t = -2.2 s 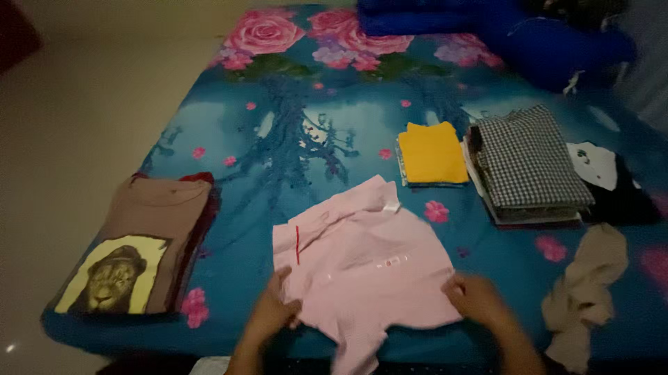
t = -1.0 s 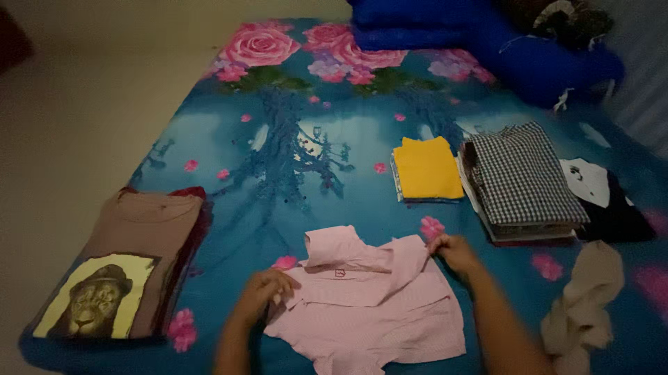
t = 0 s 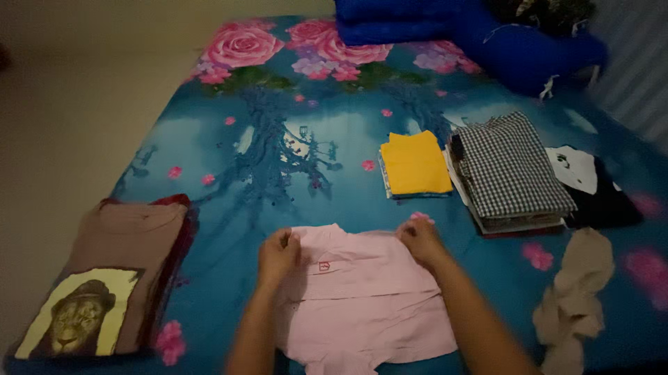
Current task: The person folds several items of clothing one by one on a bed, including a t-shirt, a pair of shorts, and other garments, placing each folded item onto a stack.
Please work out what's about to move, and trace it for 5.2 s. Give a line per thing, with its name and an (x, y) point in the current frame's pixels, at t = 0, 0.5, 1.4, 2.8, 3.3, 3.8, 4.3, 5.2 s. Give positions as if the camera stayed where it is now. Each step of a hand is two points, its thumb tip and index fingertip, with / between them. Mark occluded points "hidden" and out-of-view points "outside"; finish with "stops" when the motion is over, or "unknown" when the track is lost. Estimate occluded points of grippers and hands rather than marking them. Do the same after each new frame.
small pink long-sleeved shirt: (360, 296) (351, 282) (351, 255) (349, 266) (348, 263) (352, 259) (346, 271) (344, 247)
left hand: (297, 236)/(300, 240) (340, 252)/(330, 230) (332, 220)/(331, 210) (335, 330)/(330, 282) (359, 290)/(361, 282) (347, 290)/(337, 260) (287, 322)/(302, 307) (294, 261)/(291, 264)
right hand: (396, 237)/(396, 224) (335, 243)/(341, 224) (386, 212)/(395, 188) (421, 293)/(415, 283) (368, 277)/(362, 264) (372, 266)/(394, 242) (395, 333)/(394, 295) (414, 255)/(418, 259)

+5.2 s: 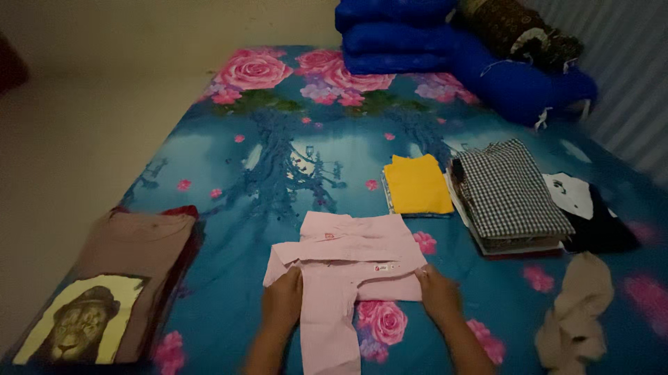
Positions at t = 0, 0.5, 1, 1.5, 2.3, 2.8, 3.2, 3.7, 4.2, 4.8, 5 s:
small pink long-sleeved shirt: (350, 262) (351, 259) (351, 257) (351, 256) (356, 259) (349, 269) (358, 279) (356, 302) stops
left hand: (300, 274)/(297, 277) (302, 272)/(294, 278) (306, 275)/(297, 278) (304, 287)/(303, 286) (293, 308)/(286, 282) (317, 305)/(318, 283) (325, 313)/(324, 312) (339, 310)/(337, 298) (353, 296)/(338, 267) (317, 263)/(290, 252) (320, 262)/(300, 252)
right hand: (419, 272)/(423, 277) (384, 294)/(391, 289) (409, 263)/(406, 258) (411, 257)/(424, 244) (379, 311)/(377, 268) (391, 299)/(370, 277) (416, 317)/(397, 300) (370, 315)/(372, 278) (364, 295)/(369, 268) (373, 276)/(380, 246) (378, 274)/(380, 249)

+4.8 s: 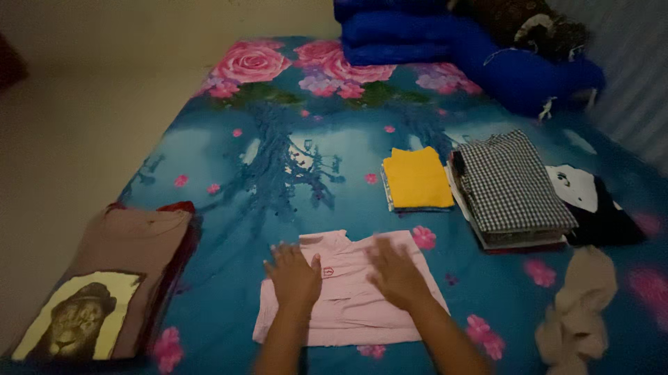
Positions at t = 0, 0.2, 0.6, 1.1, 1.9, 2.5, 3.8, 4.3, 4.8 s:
small pink long-sleeved shirt: (351, 292) (353, 291) (353, 291) (360, 299) (354, 304) (357, 305) (359, 305) (379, 305) (358, 287)
left hand: (315, 257)/(288, 245) (318, 255)/(298, 246) (316, 247)/(307, 247) (297, 275)/(309, 262) (304, 285)/(299, 274) (323, 295)/(323, 288) (353, 293)/(324, 270) (422, 366)/(399, 284) (386, 311)/(382, 296)
right hand: (372, 269)/(380, 239) (377, 267)/(379, 242) (389, 245)/(394, 235) (420, 260)/(414, 258) (323, 269)/(327, 250) (395, 292)/(404, 267) (401, 285)/(427, 263) (446, 311)/(430, 305) (377, 263)/(374, 257)

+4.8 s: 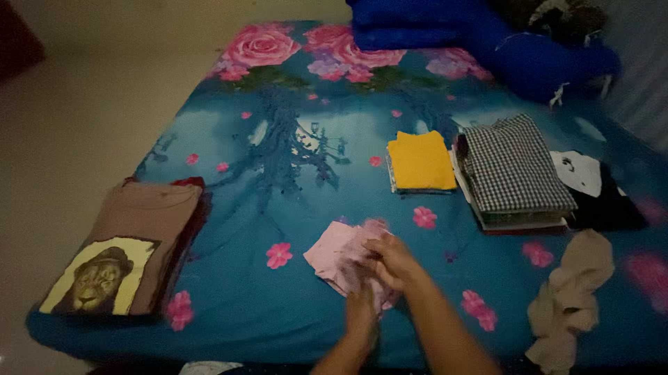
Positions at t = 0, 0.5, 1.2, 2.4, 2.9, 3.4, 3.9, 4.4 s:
small pink long-sleeved shirt: (353, 262) (349, 262) (352, 265) (355, 266) (350, 271) (371, 235) (414, 144) (416, 166)
left hand: (378, 285)/(376, 273) (342, 274)/(355, 267) (337, 297)/(343, 309) (338, 246)/(333, 225) (314, 242)/(317, 233) (325, 221)/(330, 216) (387, 223)/(387, 211) (385, 224)/(387, 213)
right hand: (371, 240)/(368, 234) (384, 243)/(391, 241) (397, 237)/(401, 229) (352, 304)/(351, 273) (371, 259)/(381, 255) (393, 222)/(387, 217) (434, 155)/(436, 146) (445, 182)/(452, 179)

